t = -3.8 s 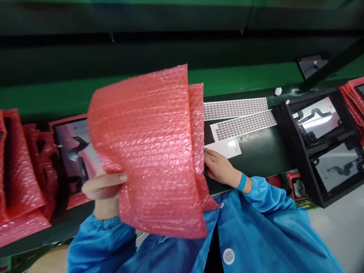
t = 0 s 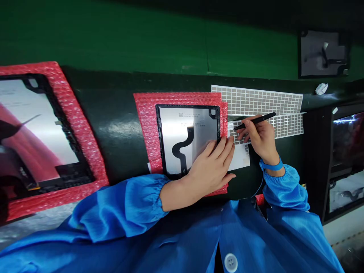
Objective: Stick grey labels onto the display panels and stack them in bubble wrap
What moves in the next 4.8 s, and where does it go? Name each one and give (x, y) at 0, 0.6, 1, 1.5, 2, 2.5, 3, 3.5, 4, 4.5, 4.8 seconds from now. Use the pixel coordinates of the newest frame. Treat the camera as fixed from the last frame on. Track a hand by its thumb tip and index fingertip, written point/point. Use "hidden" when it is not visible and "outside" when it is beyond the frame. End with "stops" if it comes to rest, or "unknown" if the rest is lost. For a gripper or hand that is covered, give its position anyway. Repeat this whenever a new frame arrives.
black tweezers: (255, 121) (255, 119) (258, 118) (240, 128) (240, 128) (239, 128) (270, 136) (265, 153) (270, 149) (202, 126) (188, 123)
left hand: (235, 173)/(234, 145) (235, 173)/(235, 145) (235, 173)/(234, 145) (221, 171)/(219, 147) (218, 169)/(217, 147) (219, 169)/(216, 140) (225, 169)/(218, 142) (239, 194)/(240, 163) (239, 196)/(240, 164) (203, 181)/(200, 149) (204, 180)/(200, 150)
right hand: (245, 120)/(242, 123) (246, 117)/(243, 121) (250, 112)/(246, 120) (230, 123)/(230, 129) (229, 124)/(229, 130) (229, 125)/(229, 130) (258, 134)/(254, 137) (255, 151)/(253, 153) (262, 146)/(258, 150) (178, 126)/(190, 131) (169, 121)/(181, 125)

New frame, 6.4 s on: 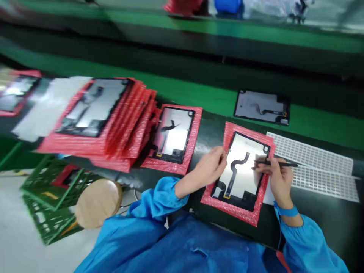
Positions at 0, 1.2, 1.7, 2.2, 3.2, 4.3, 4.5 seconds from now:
black tweezers: (277, 163) (282, 162) (281, 163) (325, 169) (294, 167) (282, 171) (283, 171)
display panel with flex cable: (241, 171) (171, 137) (186, 140) stops
display panel with flex cable: (262, 107) (262, 107) (239, 102) (240, 121) (242, 164) stops
red bubble wrap bag: (239, 174) (177, 140) (164, 134) stops
left hand: (226, 158)/(223, 161) (180, 114)/(177, 106) (228, 104)/(217, 99) unknown
right hand: (273, 157)/(268, 161) (279, 159)/(273, 160) (279, 158)/(273, 161) (325, 161)/(312, 161) (285, 162)/(283, 166) (274, 165)/(271, 169) (274, 164)/(271, 168)

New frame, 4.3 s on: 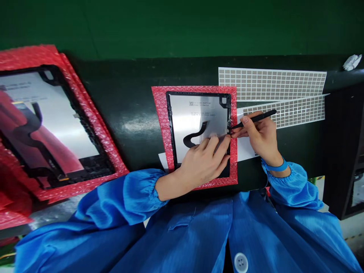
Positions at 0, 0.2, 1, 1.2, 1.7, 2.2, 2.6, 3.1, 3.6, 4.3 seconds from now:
black tweezers: (253, 120) (254, 120) (292, 126) (286, 139) (280, 144) (286, 141) (236, 122) (198, 110) (198, 110) (233, 114)
left hand: (226, 154)/(227, 136) (225, 153)/(227, 135) (225, 152)/(225, 130) (227, 149)/(227, 129) (247, 176)/(250, 156) (248, 177)/(252, 157) (226, 180)/(211, 141) (221, 171)/(205, 138) (216, 166)/(203, 141) (169, 133)/(168, 137)
right hand: (241, 116)/(241, 121) (241, 116)/(241, 121) (284, 120)/(276, 125) (275, 137)/(271, 140) (267, 143)/(265, 146) (276, 138)/(273, 143) (218, 115)/(225, 123) (180, 106)/(190, 114) (181, 107)/(189, 114) (224, 109)/(224, 116)

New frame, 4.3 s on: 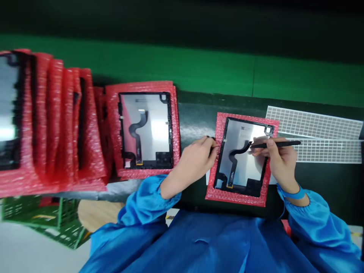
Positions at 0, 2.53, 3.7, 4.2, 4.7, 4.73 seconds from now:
black tweezers: (276, 144) outside hidden hidden (326, 235) (325, 235)
bunch of red bubble wrap bags: hidden (328, 253) (276, 205) (280, 206) (295, 227) (296, 229)
left hand: (214, 147)/(212, 150) (250, 202)/(271, 204) (271, 194)/(272, 187) (272, 199)/(276, 192) (280, 199)/(283, 190) (281, 201)/(284, 191)
right hand: (270, 139)/(265, 143) outside (285, 198)/(288, 199) (278, 186)/(280, 185) unknown

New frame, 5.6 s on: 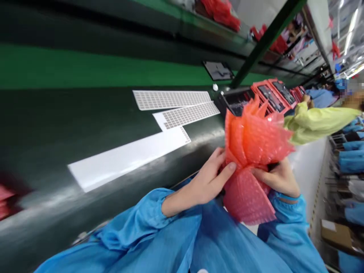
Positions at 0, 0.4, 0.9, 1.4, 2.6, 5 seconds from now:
black tweezers: (195, 148) (117, 120) (209, 102) (205, 115) (178, 52) (183, 99)
bunch of red bubble wrap bags: (253, 158) (139, 144) (120, 166) (125, 147) stops
red bubble wrap bag: hidden hidden (168, 120) (172, 114) (154, 109) (106, 159)
right hand: (243, 170)/(245, 161) (91, 136)/(113, 123) (191, 101)/(199, 114) (193, 112)/(199, 121) (167, 65)/(157, 62) (163, 99)/(168, 101)

